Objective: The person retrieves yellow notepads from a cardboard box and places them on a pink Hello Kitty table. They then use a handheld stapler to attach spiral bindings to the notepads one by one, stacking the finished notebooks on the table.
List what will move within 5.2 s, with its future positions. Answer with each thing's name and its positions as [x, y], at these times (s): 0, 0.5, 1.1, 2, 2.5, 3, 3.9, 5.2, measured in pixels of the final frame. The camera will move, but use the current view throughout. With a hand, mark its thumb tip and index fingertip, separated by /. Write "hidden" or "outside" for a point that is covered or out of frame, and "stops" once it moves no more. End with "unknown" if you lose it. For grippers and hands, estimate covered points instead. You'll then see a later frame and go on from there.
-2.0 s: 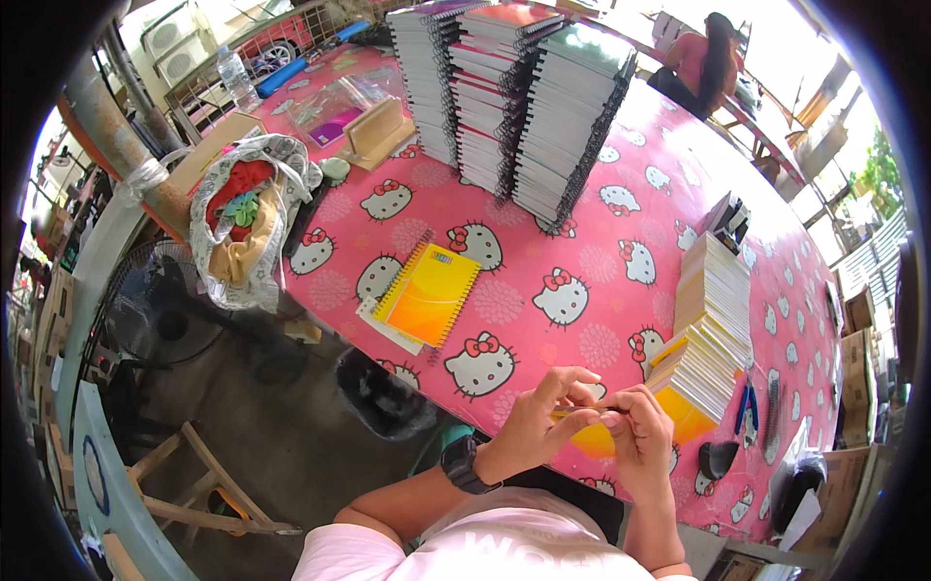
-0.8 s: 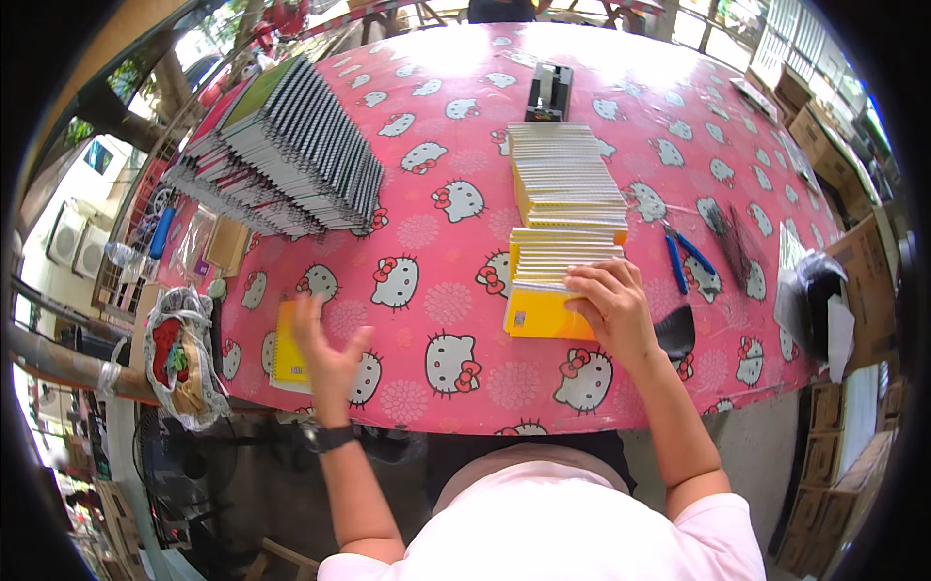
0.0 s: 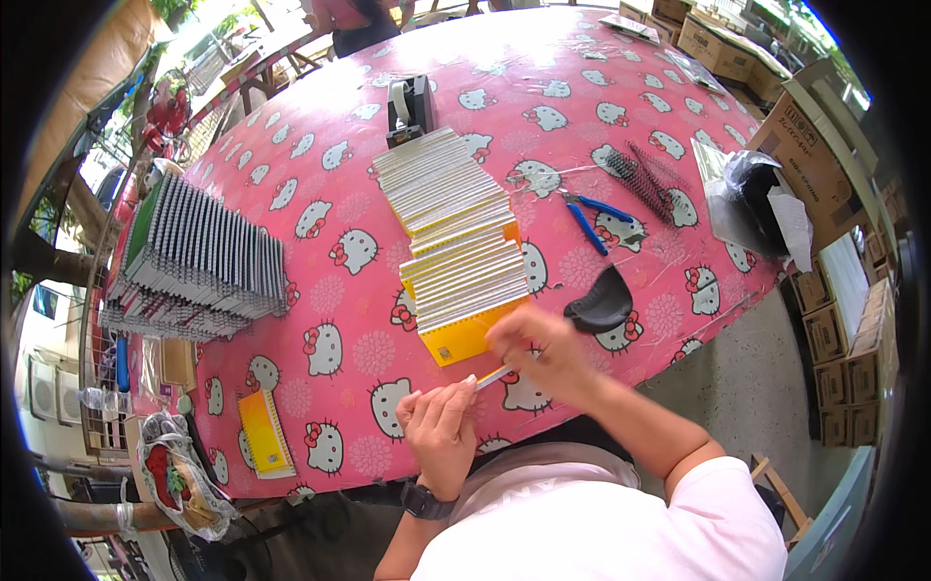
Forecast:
yellow spiral notepad: [468, 388] [474, 378] [474, 370] [472, 374] [463, 383] [463, 387] [456, 387] [462, 403]
black rubber pad: [601, 304] [601, 304] [601, 304] [601, 304] [601, 304] [601, 304] [585, 311] [524, 390]
black spiral coil: hidden [634, 177] [601, 241] [545, 351] [557, 360] [560, 356] [561, 370] [547, 412]
left hand: [467, 399]/[473, 382] [466, 391]/[474, 368] [481, 381]/[484, 359] [490, 378]/[481, 369] [518, 380]/[512, 362] [525, 379]/[510, 367] [514, 381]/[505, 370] [493, 403]/[464, 357]
right hand: [499, 347]/[496, 337] [619, 184]/[623, 179] [589, 247]/[585, 231] [544, 355]/[526, 348] [547, 351]/[535, 320] [614, 291]/[638, 236] [569, 340]/[588, 266] [535, 412]/[503, 386]

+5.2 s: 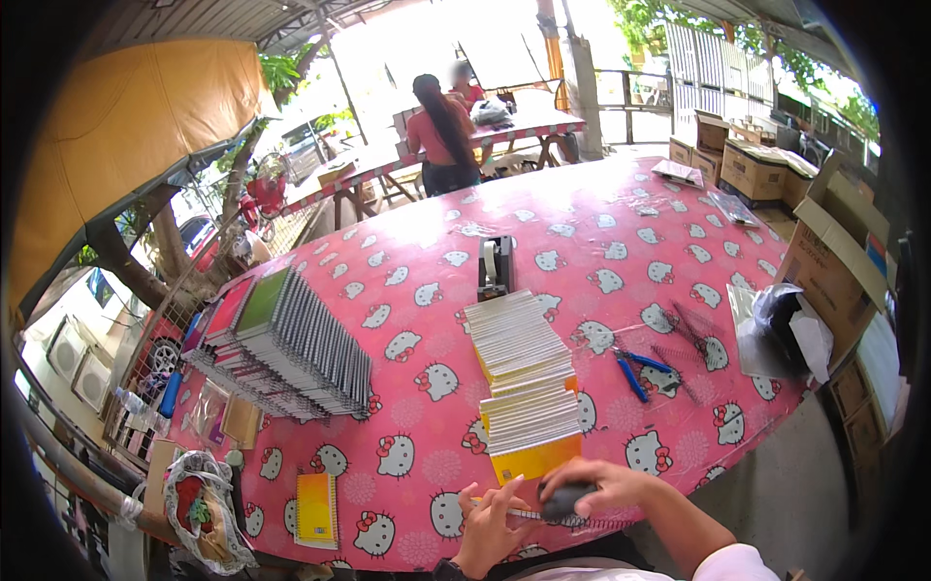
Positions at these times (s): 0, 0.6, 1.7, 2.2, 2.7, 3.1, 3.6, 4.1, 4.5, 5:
yellow spiral notepad: [512, 510] [510, 507] [530, 515] [538, 501] [520, 506] [520, 512] [520, 522] [441, 504] [293, 504] [327, 498]
black rubber pad: [566, 500] [543, 495] [569, 481] [631, 428] stops
black spiral coil: [582, 521] [534, 515] [530, 503] [538, 494] [520, 495] [517, 492] [478, 488] [440, 483] [277, 490] [307, 497]
left hand: [537, 515]/[520, 474] [494, 508]/[477, 479] [486, 508]/[488, 492] [511, 498]/[510, 487] [500, 499]/[499, 490] [503, 498]/[501, 490] [503, 505]/[500, 500] [401, 491]/[409, 486] [252, 523]/[262, 518] [330, 465]/[318, 447]
right hand: [573, 516]/[548, 498] [540, 512]/[529, 491] [575, 509]/[558, 473] [541, 519]/[537, 494] [521, 504]/[513, 484] [518, 503]/[516, 485] [504, 508]/[512, 494] [495, 491]/[498, 451] [550, 491]/[547, 459] [544, 503]/[533, 480]

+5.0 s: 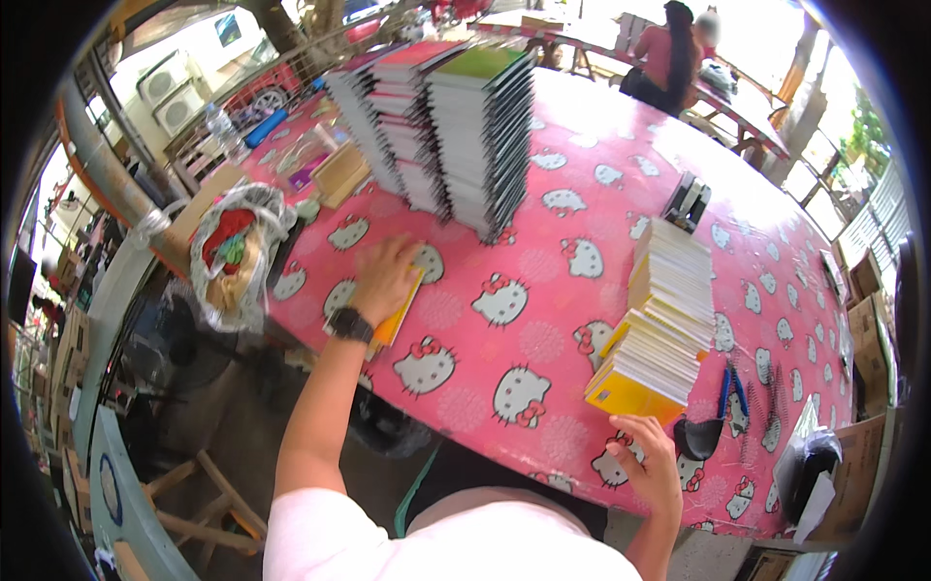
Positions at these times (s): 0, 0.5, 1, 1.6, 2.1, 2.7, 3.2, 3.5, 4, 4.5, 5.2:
yellow spiral notepad: [633, 398] [626, 396] [582, 414] [593, 420] [596, 419] [604, 420] [602, 421] [599, 427] [587, 422] [584, 428] [578, 441]
black rubber pad: [698, 437] [698, 437] [698, 437] [698, 437] [698, 437] [698, 437] [698, 437] [698, 437] [690, 433] [690, 436] [626, 479]
black spiral coil: [366, 289] [392, 312] stops
black spiral coil: hidden hidden hidden hidden [768, 395] [661, 440] [647, 447] [645, 457] [638, 466] [636, 476] [604, 477]
left hand: [415, 269]/[415, 244] [392, 323]/[364, 261] [566, 412]/[570, 401] [573, 424]/[607, 418] [592, 426]/[615, 419] [595, 422]/[618, 415] [591, 423]/[619, 416] [605, 441]/[626, 423] [616, 456]/[622, 442] [602, 455]/[608, 437] [584, 466]/[613, 422]
right hand: [608, 449]/[616, 421] [641, 396]/[651, 380] [623, 427]/[633, 414] [749, 388]/[750, 384] [758, 389]/[761, 386] [645, 442]/[651, 426] [636, 446]/[642, 434] [637, 454]/[648, 425] [681, 430]/[710, 416] [668, 448]/[689, 426] [609, 493]/[614, 458]

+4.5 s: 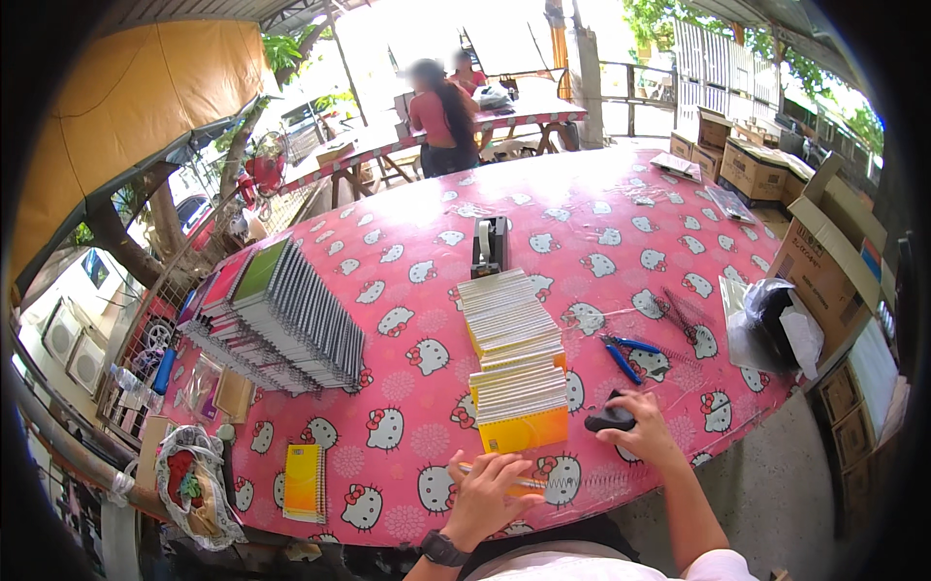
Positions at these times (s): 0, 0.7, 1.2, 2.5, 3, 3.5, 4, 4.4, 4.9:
yellow spiral notepad: [503, 479] [505, 492] [501, 487] [531, 489] [539, 484] [575, 489] [554, 503] [529, 508] [538, 484]
yellow spiral notepad: [524, 430] [524, 430] [524, 430] [524, 430] [562, 420] [531, 429] [538, 421] [504, 425] [517, 431]
black rubber pad: [611, 417] [556, 495] [537, 490] [559, 446] [604, 426] [579, 433] [570, 443] [551, 456] [619, 414]
black spiral coil: [579, 482] [546, 504] [518, 496] [544, 483] [544, 470] [585, 472] [568, 488] [541, 491] [544, 462]
left hand: [536, 488]/[528, 473] [531, 504]/[517, 461] [490, 489]/[471, 460] [487, 480]/[488, 462] [497, 470]/[502, 454] [545, 459]/[554, 450] [532, 467]/[541, 459] [486, 466]/[497, 454] [494, 458]/[503, 452]
right hand: [597, 441]/[608, 408] [550, 514]/[542, 485] [535, 504]/[525, 478] [551, 471]/[556, 437] [588, 447]/[617, 411] [573, 456]/[579, 414] [560, 479]/[554, 432] [550, 495]/[533, 446] [598, 436]/[617, 394]

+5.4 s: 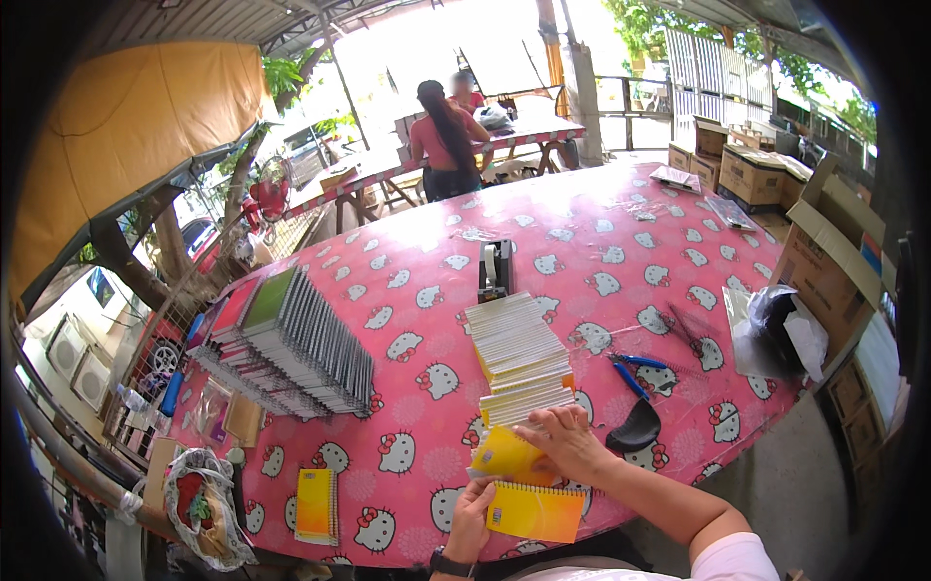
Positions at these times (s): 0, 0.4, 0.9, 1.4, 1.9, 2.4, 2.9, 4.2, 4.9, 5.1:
yellow spiral notepad: [535, 513] [522, 505] [523, 509] [516, 530] [510, 505] [510, 509] [491, 509] [307, 496] stops
yellow spiral notepad: [515, 455] [515, 452] [526, 435] [524, 469] [523, 449] [523, 449] [523, 449] [527, 465] [520, 482] [517, 486]
black spiral coil: [541, 489] [528, 486] [531, 490] [529, 516] [514, 484] [497, 485] [488, 487] [323, 495] stops
left hand: [489, 485]/[498, 478] [473, 489]/[477, 479] [481, 488]/[485, 479] [474, 508]/[480, 499] [491, 490]/[488, 480] [489, 492]/[487, 488] [448, 491]/[451, 487] [501, 477]/[476, 459] [509, 493]/[492, 479] [510, 496]/[512, 473]
right hand: [538, 467]/[518, 432] [540, 442]/[512, 430] [554, 421]/[547, 412] [550, 448]/[544, 443] [497, 494]/[494, 472] [492, 494]/[503, 480] [497, 492]/[494, 474] [552, 460]/[557, 424] [543, 467]/[548, 459] [535, 472]/[536, 464]

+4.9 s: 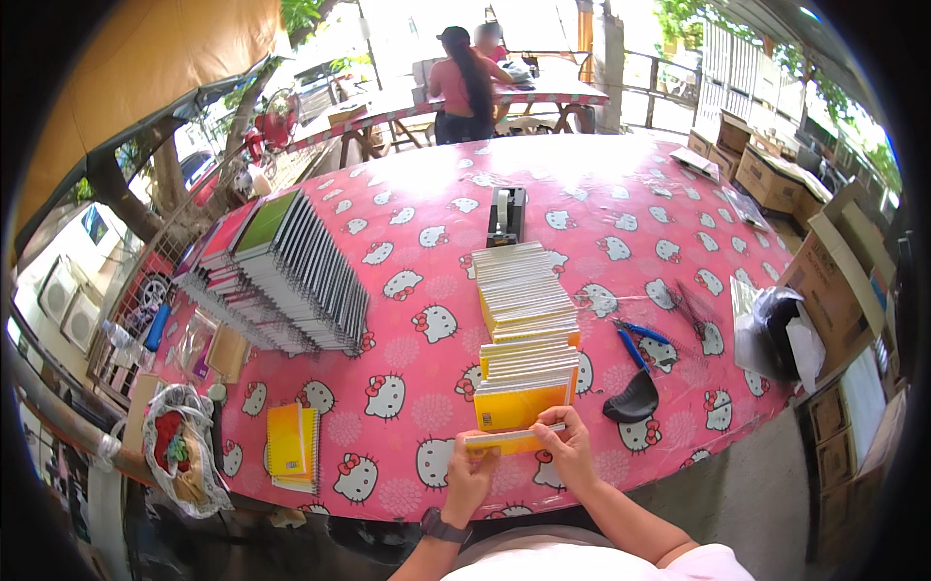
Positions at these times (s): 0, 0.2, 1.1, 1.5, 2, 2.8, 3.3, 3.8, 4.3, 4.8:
yellow spiral notepad: [509, 440] [507, 444] [523, 444] [520, 444] [520, 445] [505, 465] [500, 467] [505, 471] [506, 467] [505, 461]
black rubber pad: [631, 399] [631, 399] [631, 399] [631, 399] [631, 399] [621, 403] [573, 457] [565, 450] [557, 447] [545, 446]
black spiral coil: hidden hidden [617, 393] [591, 431] [578, 439] [595, 469] [588, 477] [571, 484] [556, 480] [533, 469]
left hand: [497, 451]/[480, 435] [499, 455]/[505, 430] [527, 447]/[528, 433] [528, 446]/[526, 435] [533, 451]/[531, 436] [553, 469]/[546, 457] [531, 476]/[530, 469] [530, 483]/[524, 447] [517, 470]/[495, 425] [483, 460]/[479, 436]
right hand: [536, 427]/[541, 420] [527, 432]/[528, 424] [626, 395]/[617, 371] [582, 442]/[574, 429] [577, 445]/[566, 436] [604, 431]/[619, 391] [592, 469]/[559, 456] [561, 468]/[552, 453] [549, 467]/[541, 452] [545, 456]/[531, 449]

